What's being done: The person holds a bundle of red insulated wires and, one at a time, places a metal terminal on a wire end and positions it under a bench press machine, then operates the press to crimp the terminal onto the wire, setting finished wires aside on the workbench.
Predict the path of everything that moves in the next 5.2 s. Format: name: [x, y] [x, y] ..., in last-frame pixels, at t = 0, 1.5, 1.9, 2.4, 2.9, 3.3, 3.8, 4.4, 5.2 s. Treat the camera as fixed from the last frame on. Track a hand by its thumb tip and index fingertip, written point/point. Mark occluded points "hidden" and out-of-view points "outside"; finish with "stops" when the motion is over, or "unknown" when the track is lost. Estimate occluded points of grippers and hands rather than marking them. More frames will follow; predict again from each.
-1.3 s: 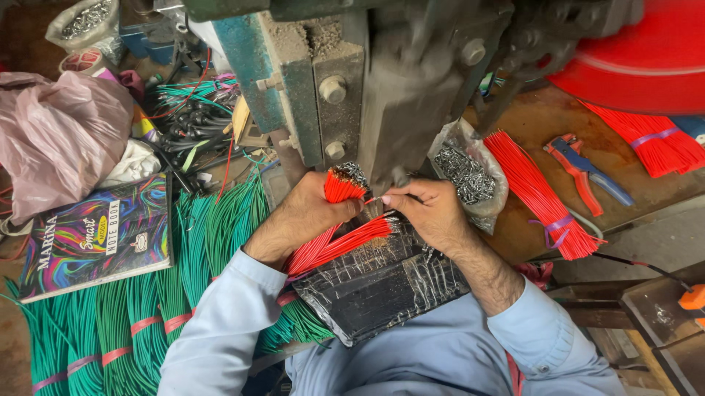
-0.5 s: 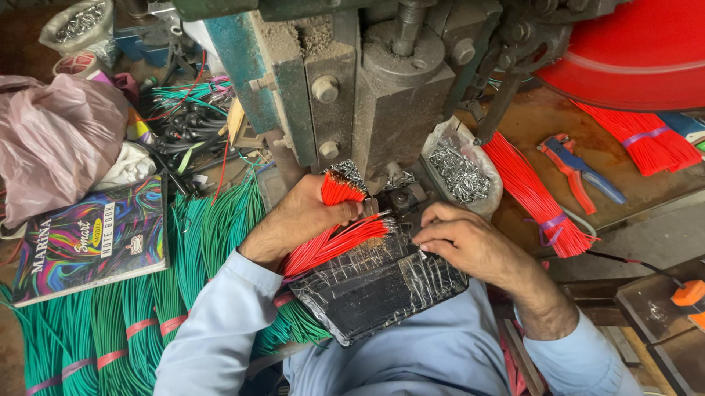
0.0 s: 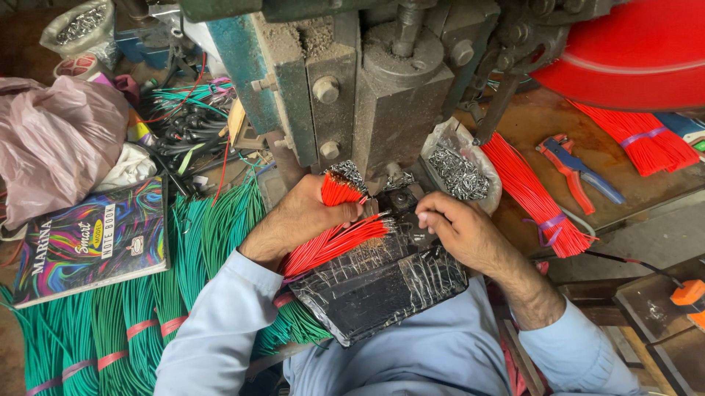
right hand: [423, 218]/[420, 214] [405, 221]/[398, 215] [423, 226]/[418, 218] [387, 198]/[384, 195] [383, 203]/[379, 198] [416, 235]/[410, 227] [420, 230]/[412, 222] [391, 199]/[385, 195] [384, 201]/[381, 198]

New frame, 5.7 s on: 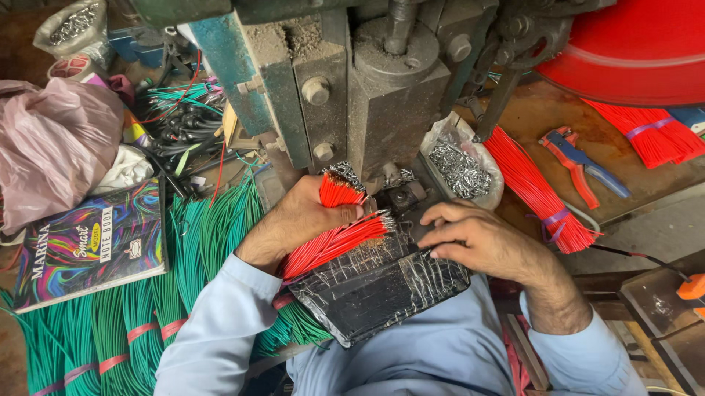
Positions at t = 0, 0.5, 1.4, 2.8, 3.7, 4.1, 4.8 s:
small metal terminal: hidden [373, 195] [382, 209] hidden hidden hidden hidden
right hand: [432, 252]/[422, 243] [390, 197]/[385, 188] [398, 213]/[391, 207] [383, 198]/[380, 196] [454, 172]/[450, 159] [463, 171]/[456, 161] [431, 235]/[421, 227]

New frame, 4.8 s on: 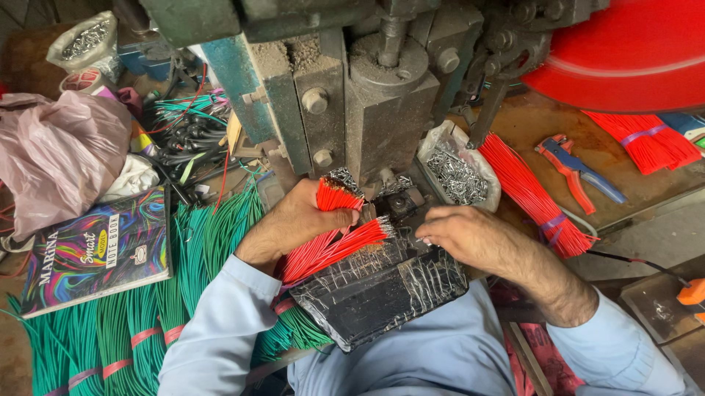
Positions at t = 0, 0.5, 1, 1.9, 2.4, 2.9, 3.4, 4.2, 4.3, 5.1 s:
small metal terminal: hidden [417, 201] [371, 204] hidden hidden hidden hidden hidden hidden hidden
small metal terminal: hidden hidden hidden hidden [409, 208] [387, 218] [372, 203] [377, 213] hidden hidden
right hand: [431, 241]/[421, 233] [419, 208]/[413, 197] [384, 204]/[381, 200] [418, 227]/[414, 219] [415, 211]/[409, 206] [397, 219]/[389, 214] [382, 204]/[380, 201] [397, 218]/[390, 212] [416, 220]/[408, 215] [388, 203]/[384, 197]

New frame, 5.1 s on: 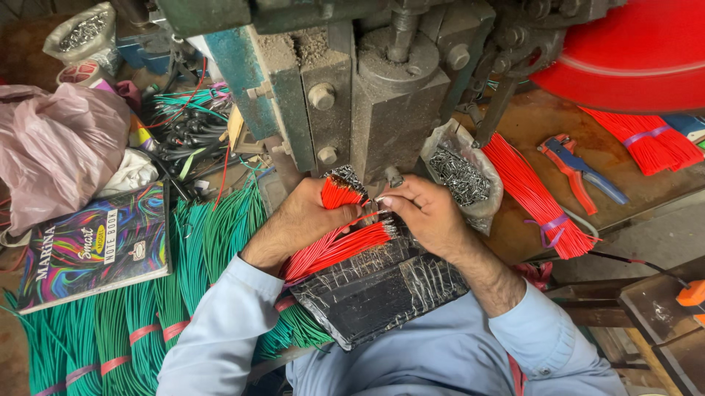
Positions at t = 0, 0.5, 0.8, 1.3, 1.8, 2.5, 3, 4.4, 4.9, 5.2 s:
small metal terminal: hidden hidden hidden hidden [411, 206] [372, 201] hidden hidden hidden hidden
right hand: [389, 201]/[385, 195] [384, 202]/[379, 198] [385, 203]/[381, 199] [416, 222]/[409, 215] [418, 210]/[413, 206] [383, 203]/[380, 200] [406, 219]/[397, 214] [383, 204]/[381, 200] stops

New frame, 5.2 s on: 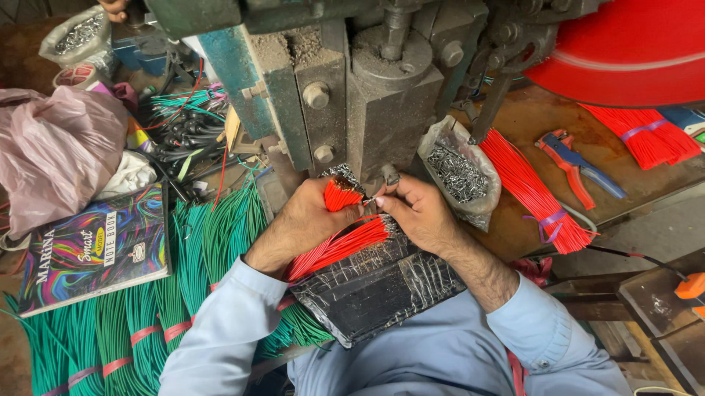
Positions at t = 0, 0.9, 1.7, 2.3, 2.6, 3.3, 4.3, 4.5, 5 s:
small metal terminal: hidden [404, 192] [372, 201] [370, 201] hidden hidden hidden hidden hidden
right hand: [379, 201]/[377, 200] [411, 194]/[406, 186] [391, 202]/[382, 197] [381, 204]/[378, 199] [407, 226]/[402, 218] [397, 202]/[390, 195] [383, 202]/[379, 199] [384, 208]/[378, 203] [416, 224]/[420, 218]

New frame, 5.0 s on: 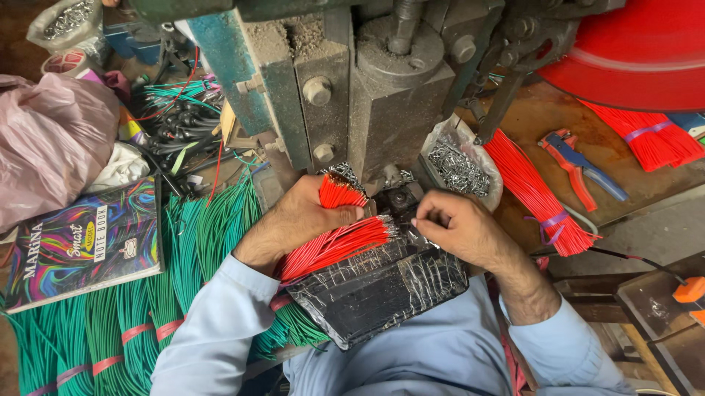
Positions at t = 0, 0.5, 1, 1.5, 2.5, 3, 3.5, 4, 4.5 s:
small metal terminal: hidden hidden hidden hidden [370, 200] [377, 214] hidden hidden hidden
small metal terminal: hidden hidden hidden hidden hidden hidden [397, 202] [372, 199] hidden
right hand: [416, 223]/[420, 217] [383, 200]/[379, 197] [385, 210]/[379, 204] [424, 223]/[421, 216] [382, 200]/[379, 196] [394, 216]/[389, 210] [407, 210]/[403, 201] [383, 201]/[382, 197] [405, 219]/[398, 215]

